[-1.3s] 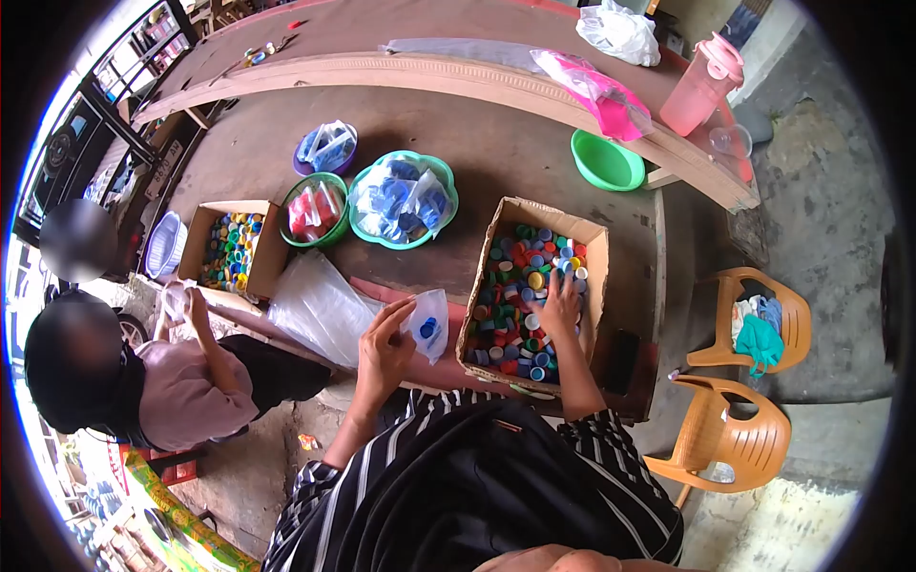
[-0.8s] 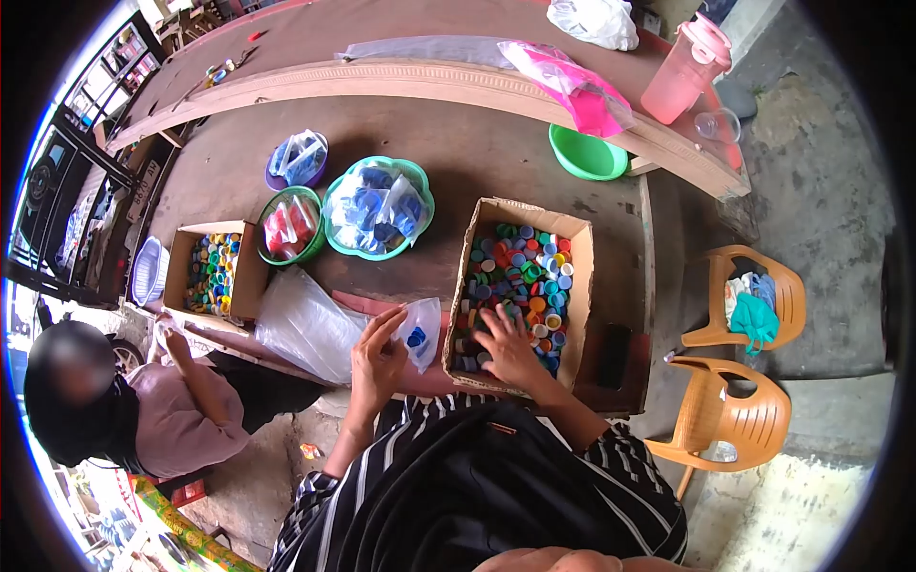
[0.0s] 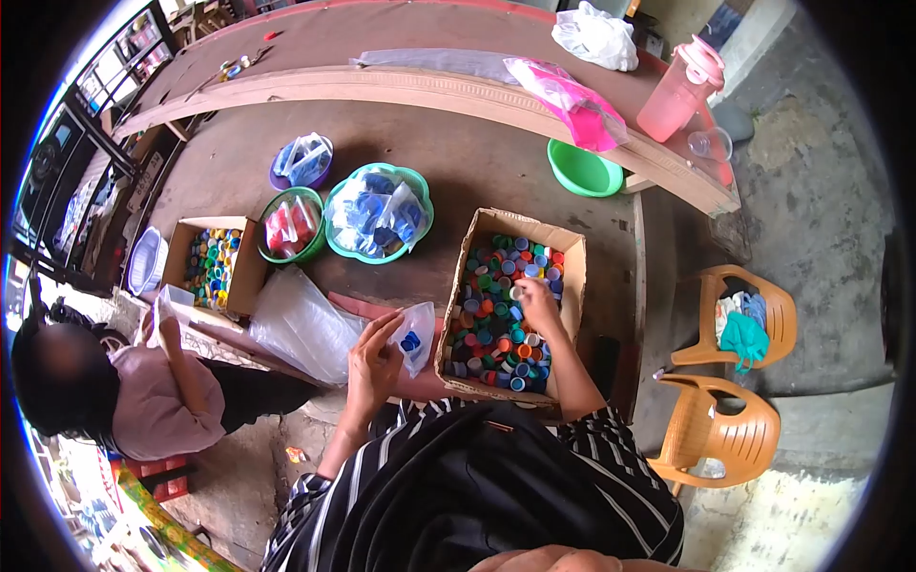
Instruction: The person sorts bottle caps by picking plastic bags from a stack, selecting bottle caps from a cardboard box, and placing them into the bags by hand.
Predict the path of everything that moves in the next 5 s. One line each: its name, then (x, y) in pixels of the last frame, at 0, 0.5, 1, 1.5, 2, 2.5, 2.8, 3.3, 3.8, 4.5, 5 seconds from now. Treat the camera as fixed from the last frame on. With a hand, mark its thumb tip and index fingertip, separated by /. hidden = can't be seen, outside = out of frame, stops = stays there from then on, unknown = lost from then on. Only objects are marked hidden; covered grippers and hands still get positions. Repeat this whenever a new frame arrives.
clear plastic bag with blue caps: (414, 337) (413, 346) (436, 330) (447, 333) (439, 337) (446, 337) (433, 336) (429, 338) (434, 336) (432, 347) (432, 349)
blue bottle cap: hidden hidden (539, 304) (517, 318) (449, 340) hidden hidden hidden hidden hidden hidden
left hand: (393, 349)/(403, 318) (396, 360)/(405, 325) (416, 343)/(425, 310) (429, 348)/(440, 310) (424, 351)/(437, 310) (426, 352)/(440, 312) (412, 356)/(423, 314) (409, 356)/(420, 314) (409, 350)/(420, 316) (418, 361)/(420, 325) (413, 367)/(420, 327)
right hand: (520, 297)/(518, 281) (551, 282)/(553, 273) (528, 309)/(532, 298) (509, 325)/(516, 310) (451, 348)/(452, 332) (461, 340)/(459, 328) (519, 310)/(523, 299) (516, 329)/(528, 309) (561, 306)/(557, 295) (542, 326)/(545, 315) (505, 328)/(510, 304)

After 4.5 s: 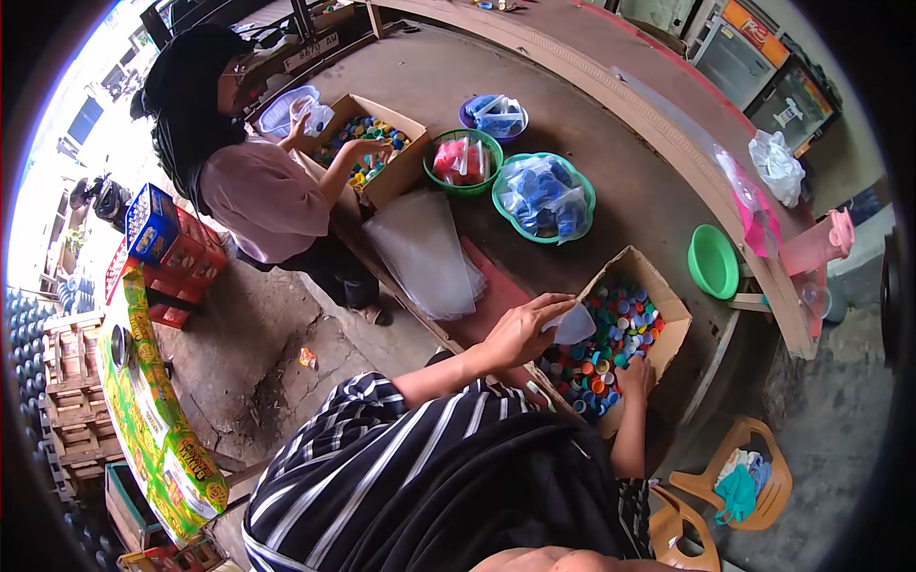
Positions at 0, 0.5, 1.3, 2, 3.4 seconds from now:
clear plastic bag with blue caps: (572, 325) (573, 327) (592, 317) (625, 328) (572, 397)
left hand: (551, 331)/(575, 301) (545, 333)/(576, 303) (591, 303)/(605, 260) (581, 362)/(590, 347) (537, 389)/(544, 382)
right hand: (624, 370)/(631, 363) (619, 347)/(634, 331) (572, 327)/(578, 312) (636, 334)/(629, 327) (608, 426)/(620, 399)

